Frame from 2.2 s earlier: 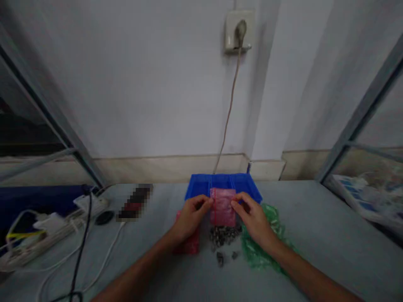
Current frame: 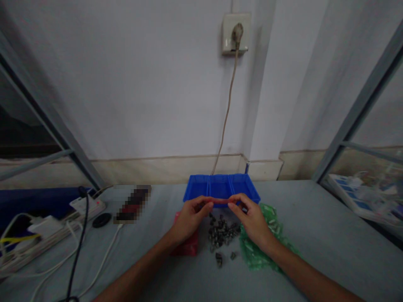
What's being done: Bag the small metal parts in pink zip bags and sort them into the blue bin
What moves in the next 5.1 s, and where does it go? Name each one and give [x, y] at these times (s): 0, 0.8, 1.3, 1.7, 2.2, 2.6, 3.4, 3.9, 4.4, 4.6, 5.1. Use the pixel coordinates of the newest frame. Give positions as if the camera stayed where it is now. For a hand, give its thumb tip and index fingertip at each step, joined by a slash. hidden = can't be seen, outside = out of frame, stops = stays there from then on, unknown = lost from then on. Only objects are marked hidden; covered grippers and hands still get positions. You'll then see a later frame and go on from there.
pink zip bag with metal parts: [219, 201] [227, 211] [222, 198] [219, 199] [220, 198] [218, 202] [219, 201] [221, 201] [225, 213] [226, 212] [220, 201]
left hand: [215, 203]/[220, 203] [209, 198]/[216, 211] [206, 196]/[216, 205] [208, 197]/[215, 202] [211, 205]/[215, 196] [214, 205]/[217, 198] [213, 203]/[218, 201] [215, 205]/[217, 205] [214, 205]/[214, 214] [212, 202]/[218, 214] [213, 205]/[220, 200]
right hand: [229, 203]/[228, 204] [232, 199]/[233, 202] [236, 196]/[231, 203] [233, 200]/[229, 200] [232, 202]/[230, 190] [229, 204]/[226, 202] [229, 203]/[227, 203] [231, 201]/[230, 205] [232, 200]/[233, 197] [230, 200]/[230, 205] [234, 198]/[230, 203]

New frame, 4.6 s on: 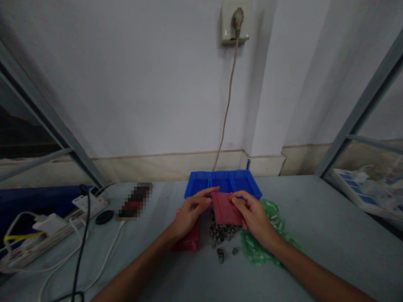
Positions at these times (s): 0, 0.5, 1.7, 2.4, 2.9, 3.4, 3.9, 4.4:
pink zip bag with metal parts: [227, 208] [221, 197] [200, 181] [199, 183] [198, 185] [200, 185] [200, 188] [200, 189]
left hand: [213, 198]/[219, 210] [214, 201]/[221, 196] [196, 189]/[198, 181] [193, 191]/[196, 182] [192, 189]/[193, 183] [196, 191]/[196, 184] [197, 191]/[196, 182] [198, 193]/[200, 190]

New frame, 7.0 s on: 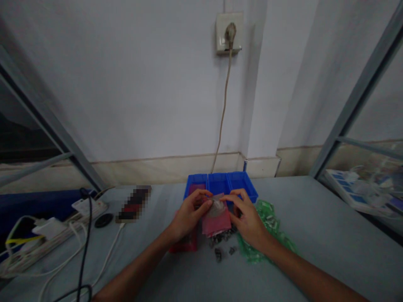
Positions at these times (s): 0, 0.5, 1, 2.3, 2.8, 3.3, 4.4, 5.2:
pink zip bag with metal parts: [216, 216] [220, 197] [218, 204] [217, 210] [219, 201] [221, 202] [212, 201] [216, 207]
left hand: [214, 202]/[213, 197] [208, 205]/[211, 200] [209, 208]/[213, 203] [211, 201]/[217, 209] [209, 201]/[213, 223] [207, 200]/[207, 190] [211, 202]/[213, 205] [210, 200]/[216, 205]
right hand: [225, 210]/[220, 202] [226, 201]/[228, 209] [228, 198]/[228, 210] [223, 208]/[220, 201] [225, 202]/[230, 212] [226, 200]/[232, 211] [230, 200]/[222, 199] [223, 205]/[223, 201]

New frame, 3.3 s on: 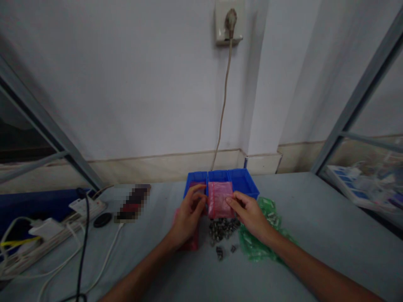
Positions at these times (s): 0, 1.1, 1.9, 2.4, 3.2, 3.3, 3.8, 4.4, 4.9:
pink zip bag with metal parts: [221, 200] [213, 199] [217, 205] [223, 202] [223, 215] [224, 214] [219, 204] [223, 201] [219, 201]
left hand: [208, 198]/[207, 188] [211, 200]/[213, 203] [210, 198]/[217, 202] [211, 200]/[217, 208] [214, 206]/[215, 206] [214, 205]/[215, 210] [214, 204]/[216, 209] [211, 204]/[221, 210] [207, 200]/[219, 200]
right hand: [227, 198]/[233, 209] [231, 198]/[222, 196] [223, 203]/[223, 199] [229, 195]/[232, 202] [225, 200]/[226, 204] [228, 197]/[226, 203] [224, 202]/[224, 199] [228, 196]/[231, 205] [228, 194]/[229, 207]

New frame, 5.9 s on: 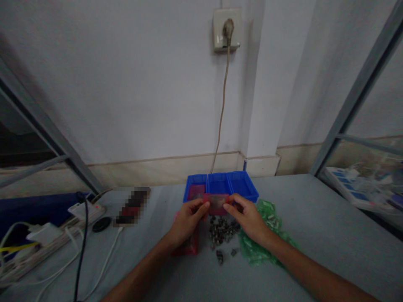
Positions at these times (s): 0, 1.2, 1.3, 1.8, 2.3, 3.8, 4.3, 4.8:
pink zip bag with metal parts: [217, 204] [219, 200] [219, 200] [217, 205] [220, 214] [226, 205] stops
left hand: [211, 202]/[211, 215] [209, 205]/[216, 198] [208, 210]/[215, 196] [210, 203]/[215, 201] [211, 204]/[218, 208] unknown
right hand: [224, 204]/[224, 207] [229, 196]/[230, 206] [229, 196]/[230, 206] [228, 198]/[226, 207] [225, 202]/[227, 208] [233, 194]/[232, 199] stops

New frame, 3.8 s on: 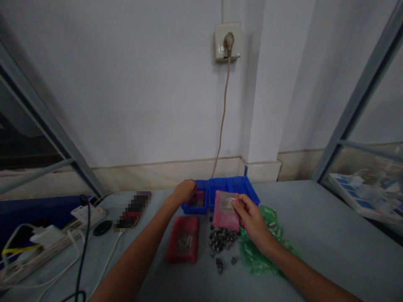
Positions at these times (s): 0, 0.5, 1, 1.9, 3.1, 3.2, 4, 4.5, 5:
pink zip bag with metal parts: [227, 211] [226, 212] [226, 211] [225, 212] [198, 195] [198, 197] [201, 200] stops

